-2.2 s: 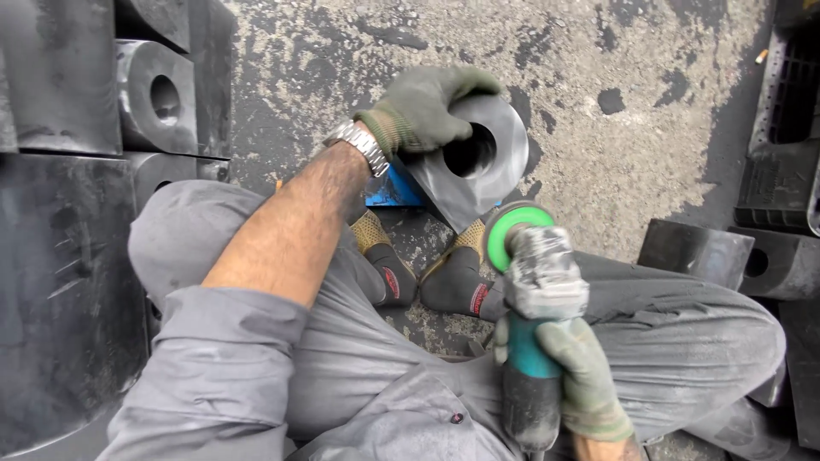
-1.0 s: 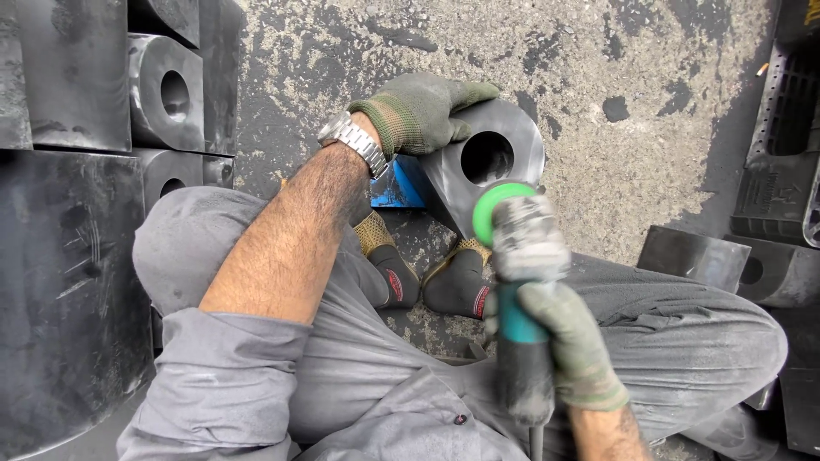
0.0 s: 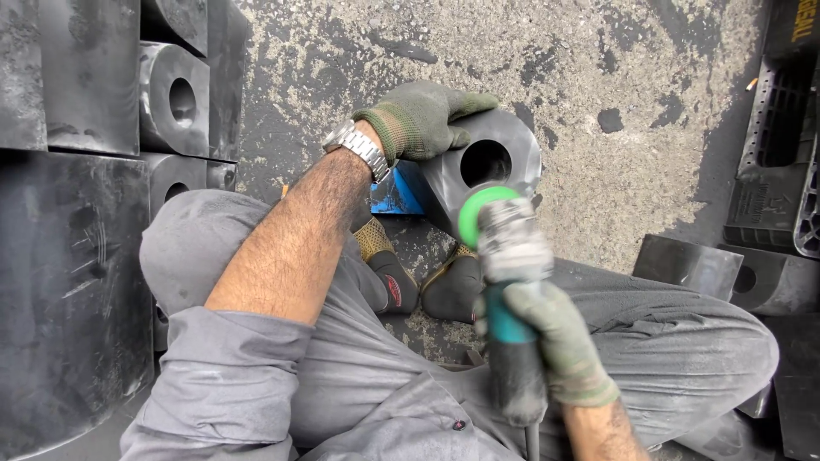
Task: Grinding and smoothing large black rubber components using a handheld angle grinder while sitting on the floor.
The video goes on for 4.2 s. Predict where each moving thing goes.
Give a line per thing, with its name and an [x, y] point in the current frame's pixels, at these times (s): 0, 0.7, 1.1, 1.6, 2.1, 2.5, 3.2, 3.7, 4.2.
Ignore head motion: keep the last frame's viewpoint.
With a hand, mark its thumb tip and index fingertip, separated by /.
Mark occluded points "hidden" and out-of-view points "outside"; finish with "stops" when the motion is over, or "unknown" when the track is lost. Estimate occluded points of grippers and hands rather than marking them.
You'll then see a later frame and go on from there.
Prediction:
teal angle grinder with green disc: [515, 297] [521, 296] [502, 328] [505, 333] [498, 332] [520, 299] [539, 344] [524, 325] [501, 331]
left hand: [467, 142]/[494, 97] [465, 142]/[492, 99] [466, 140]/[491, 98] [466, 138]/[491, 96] [467, 140]/[491, 98] [464, 142]/[491, 99] [482, 154]/[509, 111] [476, 159]/[510, 119] [480, 160]/[512, 120]
right hand: [527, 285]/[500, 276] [514, 293]/[487, 292] [508, 319]/[483, 313] [509, 327]/[483, 325] [499, 327]/[475, 320] [529, 288]/[499, 282] [545, 342]/[514, 322] [515, 320]/[492, 317] [491, 331]/[471, 332]

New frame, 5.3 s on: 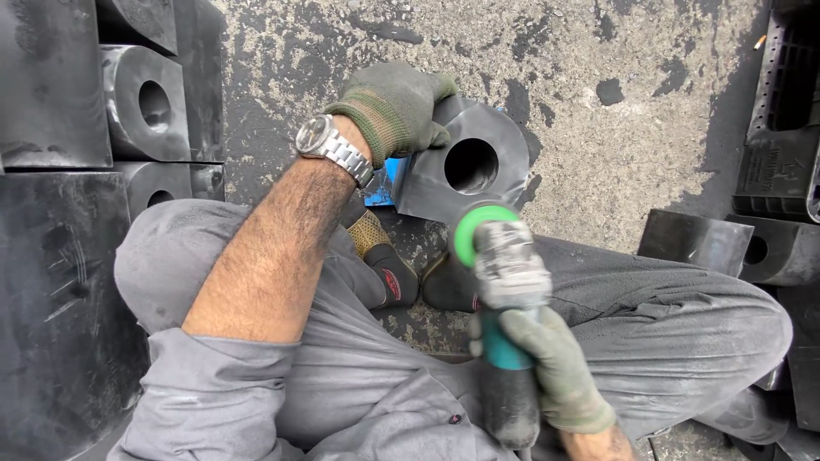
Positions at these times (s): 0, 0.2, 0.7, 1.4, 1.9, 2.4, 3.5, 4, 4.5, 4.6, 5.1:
teal angle grinder with green disc: [511, 321] [490, 319] [506, 308] [469, 303] [488, 305] [506, 316] [515, 339] [502, 351] [509, 328] [485, 319] [512, 321]
left hand: [446, 141]/[442, 101] [446, 141]/[442, 102] [446, 137]/[447, 99] [441, 124]/[455, 97] [436, 120]/[456, 97] [436, 120]/[457, 94] [452, 162]/[413, 106] [465, 154]/[500, 96] [447, 162]/[420, 130] stops
right hand: [497, 321]/[473, 316] [488, 312]/[464, 308] [507, 294]/[479, 282] [465, 296]/[447, 298] [488, 290]/[464, 286] [509, 304]/[480, 281] [519, 334]/[491, 324] [499, 351]/[474, 344] [508, 317]/[481, 309] [482, 311]/[463, 309] [512, 312]/[487, 301]

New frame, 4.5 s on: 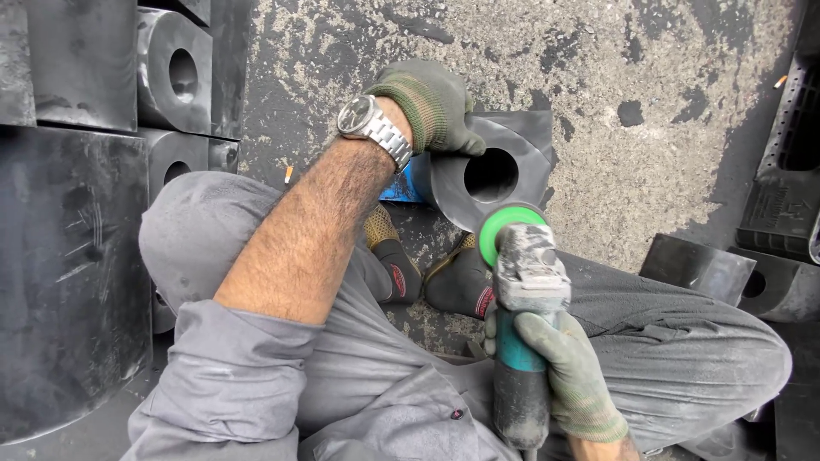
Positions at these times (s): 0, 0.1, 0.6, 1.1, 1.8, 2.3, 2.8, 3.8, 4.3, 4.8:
teal angle grinder with green disc: [525, 327] [501, 315] [527, 320] [528, 322] [503, 305] [489, 294] [506, 311] [525, 316] [542, 325] [544, 334]
left hand: [475, 157]/[450, 123] [475, 156]/[448, 123] [475, 153]/[451, 118] [477, 151]/[452, 117] [471, 127]/[461, 114] [469, 122]/[464, 113] [469, 120]/[464, 113] [466, 119]/[458, 124] [469, 117]/[465, 121] [466, 114]/[462, 113]
right hand: [527, 315]/[497, 306] [501, 307]/[478, 304] [531, 311]/[502, 298] [533, 315]/[506, 298] [496, 300]/[475, 295] [482, 290]/[463, 292] [511, 302]/[487, 295] [527, 303]/[497, 292] [541, 313]/[511, 300] [545, 326]/[515, 314]

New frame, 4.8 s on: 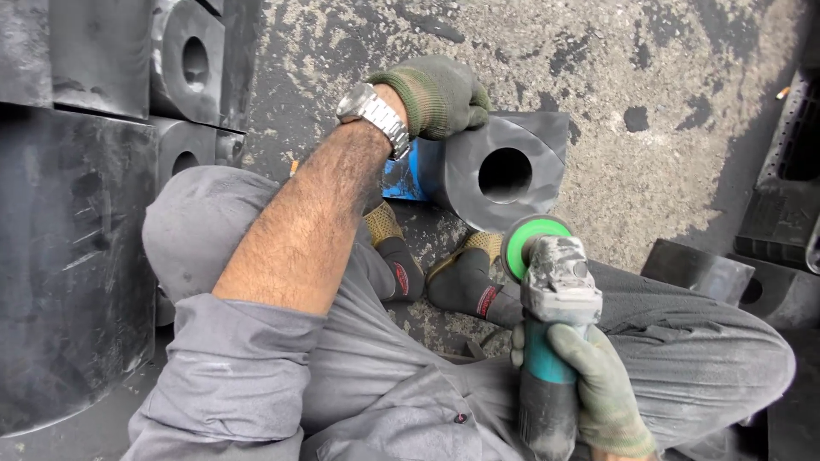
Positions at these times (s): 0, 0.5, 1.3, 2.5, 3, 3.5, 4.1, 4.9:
teal angle grinder with green disc: [553, 337] [556, 343] [527, 331] [529, 312] [536, 334] [541, 328] [538, 351] [500, 348]
left hand: [482, 115]/[477, 114] [482, 113]/[474, 119] [486, 114]/[472, 122] [484, 114]/[483, 105] [485, 117]/[485, 108] [486, 114]/[484, 105] [505, 159]/[436, 127] [494, 155]/[515, 103]
right hand: [555, 329]/[524, 316] [557, 338]/[524, 323] [536, 320]/[509, 303] [522, 307]/[495, 299] [537, 328]/[506, 324] [542, 323]/[507, 317] [535, 353]/[503, 342] [493, 348]/[474, 349]

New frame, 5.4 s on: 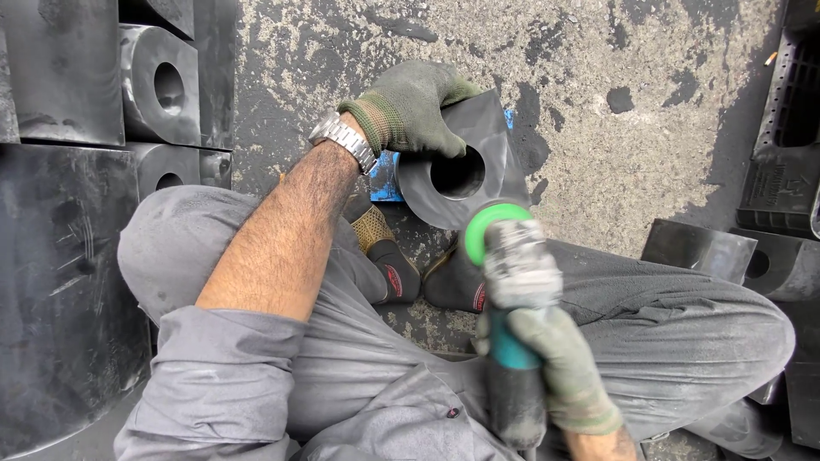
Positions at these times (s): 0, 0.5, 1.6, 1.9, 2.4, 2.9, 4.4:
teal angle grinder with green disc: [519, 323] [525, 317] [502, 321] [520, 308] [510, 307] [607, 311] [531, 296]
left hand: [456, 151]/[470, 100] [457, 150]/[474, 94] [453, 152]/[479, 95] [454, 154]/[477, 96] [454, 152]/[478, 92] [446, 146]/[438, 114] [434, 161]/[408, 140]
right hand: [523, 311]/[495, 301] [531, 305]/[501, 301] [503, 312]/[476, 314] [528, 295]/[498, 287] [516, 293]/[489, 286] [631, 301]/[579, 274] [537, 285]/[503, 277]

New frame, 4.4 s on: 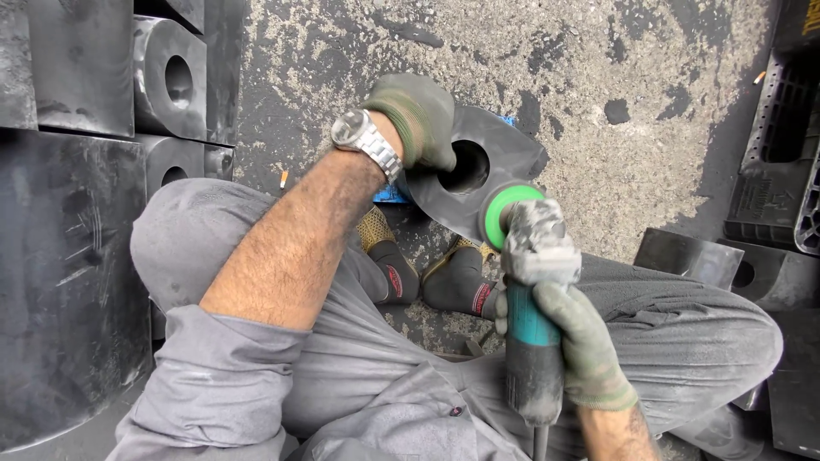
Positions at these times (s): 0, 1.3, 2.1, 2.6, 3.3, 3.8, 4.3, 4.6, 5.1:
teal angle grinder with green disc: [537, 301] [509, 313] [523, 310] [520, 310] [505, 305] [494, 302] [483, 286] [516, 293] [526, 307]
left hand: [444, 165]/[418, 142] [462, 146]/[435, 114] [464, 141]/[437, 106] [461, 142]/[437, 107] [467, 136]/[440, 109] [462, 123]/[445, 111] stops
right hand: [544, 291]/[508, 282] [504, 317]/[481, 302] [527, 307]/[501, 292] [526, 308]/[501, 289] [500, 310]/[477, 298] [490, 303]/[468, 292] [481, 288]/[462, 279] [521, 288]/[493, 280] [529, 301]/[501, 285]

